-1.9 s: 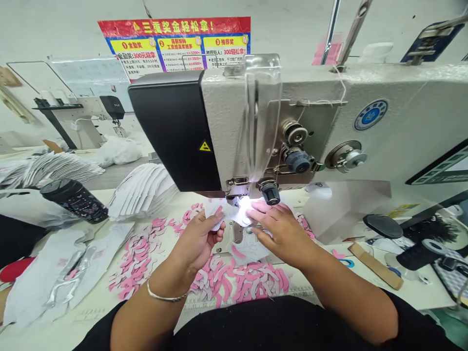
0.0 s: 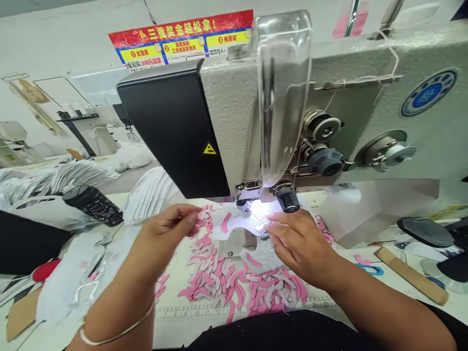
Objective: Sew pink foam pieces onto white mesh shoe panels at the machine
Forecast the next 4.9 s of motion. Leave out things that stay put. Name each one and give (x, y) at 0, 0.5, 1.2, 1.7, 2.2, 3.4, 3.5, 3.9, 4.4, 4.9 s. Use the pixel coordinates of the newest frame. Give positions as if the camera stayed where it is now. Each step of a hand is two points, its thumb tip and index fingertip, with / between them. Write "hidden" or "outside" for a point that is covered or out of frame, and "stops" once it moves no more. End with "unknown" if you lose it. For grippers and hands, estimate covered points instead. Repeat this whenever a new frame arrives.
white mesh shoe panel: (251, 222) (257, 227) (255, 230) (254, 233) (256, 232) (259, 225) (259, 225) (260, 224) (258, 224) (257, 221)
pink foam piece: (200, 217) (250, 224) (252, 226) (252, 225) (253, 225) (256, 215) (255, 215) (256, 214) stops
left hand: (197, 217)/(197, 212) (247, 218)/(242, 219) (246, 220)/(246, 221) (246, 218)/(241, 216) (250, 219)/(242, 209) (255, 217)/(252, 212) (254, 216)/(252, 211) (255, 217)/(251, 212) (252, 216)/(250, 214) (243, 215)/(238, 213)
right hand: (280, 237)/(266, 228) (267, 229)/(257, 227) (269, 230)/(256, 225) (267, 231)/(254, 228) (272, 229)/(258, 229) (275, 221)/(258, 219) stops

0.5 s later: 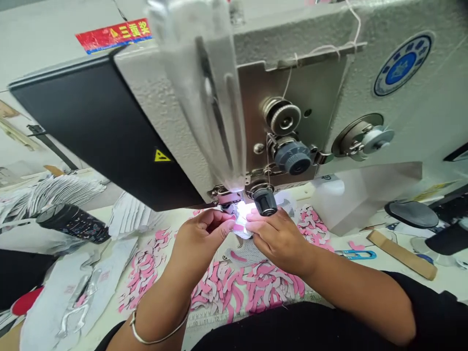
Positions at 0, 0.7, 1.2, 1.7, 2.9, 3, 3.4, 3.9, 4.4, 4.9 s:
pink foam piece: (238, 227) (240, 229) (240, 227) (241, 228) (243, 217) (243, 217) (243, 216) (242, 216) (243, 212) (243, 212)
left hand: (234, 222)/(230, 222) (234, 223)/(234, 224) (233, 221)/(229, 219) (237, 222)/(229, 212) (242, 219)/(239, 214) (240, 219)/(239, 213) (242, 220)/(238, 214) (239, 219)/(237, 216) (229, 218)/(224, 217) (222, 225)/(220, 225)
right hand: (256, 230)/(245, 229) (258, 231)/(243, 228) (256, 232)/(242, 231) (261, 229)/(246, 232) (264, 220)/(246, 221) (263, 220)/(246, 219) (263, 218)/(247, 218) (262, 218)/(247, 217) (262, 220)/(247, 218) (259, 223)/(244, 218)

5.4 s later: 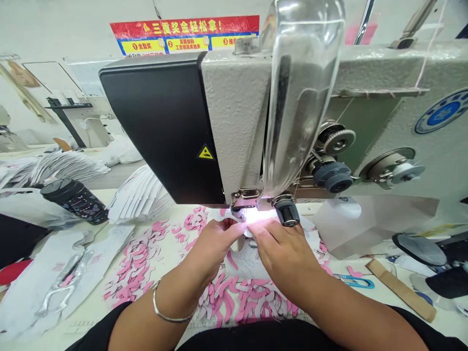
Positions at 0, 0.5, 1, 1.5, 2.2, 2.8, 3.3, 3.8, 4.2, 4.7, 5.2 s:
white mesh shoe panel: (247, 242) (245, 260) (243, 262) (239, 258) (242, 261) (237, 236) (241, 233) (238, 234) (252, 232) (243, 239) (244, 245)
pink foam piece: hidden hidden hidden hidden hidden hidden hidden (190, 219) (243, 256) (242, 231) (247, 236)
left hand: (249, 224)/(250, 225) (247, 224)/(249, 225) (247, 224)/(250, 224) (245, 217)/(244, 217) (227, 245)/(222, 252) (216, 213)/(214, 214) (195, 222)/(192, 220) (193, 221)/(189, 221) (240, 272)/(249, 264) (239, 225)/(235, 227) (244, 229)/(236, 235)
right hand: (263, 241)/(249, 229) (264, 238)/(248, 224) (264, 237)/(247, 223) (259, 236)/(249, 224) (257, 230)/(250, 226) (268, 238)/(259, 224) (270, 240)/(259, 226) (272, 238)/(261, 227) (252, 263)/(254, 274) (257, 241)/(254, 224) (264, 242)/(256, 235)

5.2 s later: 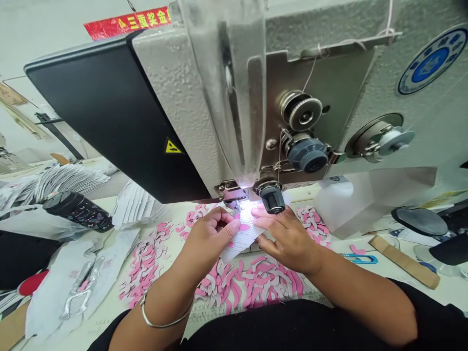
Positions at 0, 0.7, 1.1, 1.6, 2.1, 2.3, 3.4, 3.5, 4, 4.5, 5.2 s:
pink foam piece: (244, 227) (244, 226) (243, 226) (245, 227) (244, 227) (245, 226) (245, 219) (245, 218) (244, 217) (244, 214) (244, 211)
left hand: (240, 221)/(234, 228) (242, 219)/(233, 224) (240, 219)/(233, 224) (241, 220)/(234, 224) (241, 219)/(236, 216) (243, 219)/(238, 215) (243, 212)/(238, 209) (244, 213)/(238, 209) (243, 216)/(238, 212) (241, 215)/(233, 218) (232, 225)/(229, 215)
right hand: (261, 231)/(252, 226) (262, 229)/(248, 226) (262, 230)/(248, 228) (265, 229)/(253, 224) (263, 229)/(249, 227) (263, 229)/(249, 227) (261, 220)/(249, 219) (261, 221)/(249, 220) (261, 220)/(248, 220) (261, 219)/(249, 214) (261, 219)/(248, 215)

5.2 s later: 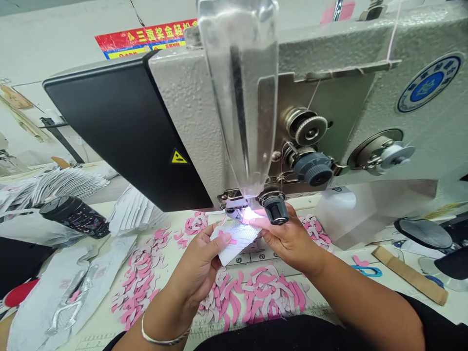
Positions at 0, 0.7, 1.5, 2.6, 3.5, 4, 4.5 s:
white mesh shoe panel: (238, 239) (235, 229) (244, 227) (239, 224) (234, 227) (244, 260) (248, 262)
pink foam piece: (245, 219) hidden hidden hidden (236, 221) (244, 247) (246, 248)
left hand: (233, 233)/(230, 223) (221, 220)/(222, 221) (224, 220)/(222, 228) (222, 224)/(227, 234) (213, 233)/(211, 228) (229, 273)/(231, 266) unknown
right hand: (262, 228)/(249, 223) (268, 231)/(246, 226) (262, 245)/(244, 225) (252, 246)/(242, 232) (262, 247)/(246, 241) (272, 246)/(253, 252) (270, 246)/(255, 251)

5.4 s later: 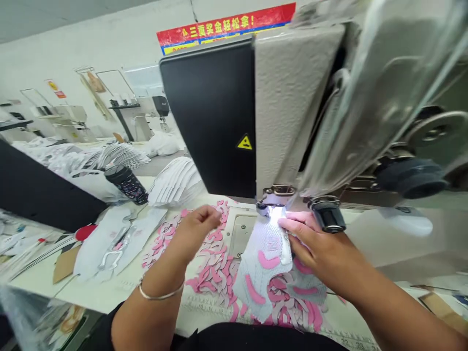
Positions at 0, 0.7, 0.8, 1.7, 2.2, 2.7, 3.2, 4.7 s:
white mesh shoe panel: (266, 261) (269, 265) (268, 265) (273, 244) (273, 244) (267, 255) (264, 258) (263, 259)
pink foam piece: hidden hidden (175, 258) (223, 259) (276, 260) (269, 227) stops
left hand: (220, 215)/(216, 225) (176, 252)/(176, 249) (175, 262)/(175, 259) (246, 251)/(251, 246) (268, 267)/(268, 263) (269, 222)/(258, 223) stops
right hand: (290, 235)/(278, 223) (289, 237)/(279, 223) (289, 237)/(278, 224) (290, 269)/(283, 257) (291, 274)/(288, 277) (287, 240)/(278, 236) (285, 243)/(277, 240) (284, 239)/(273, 232)

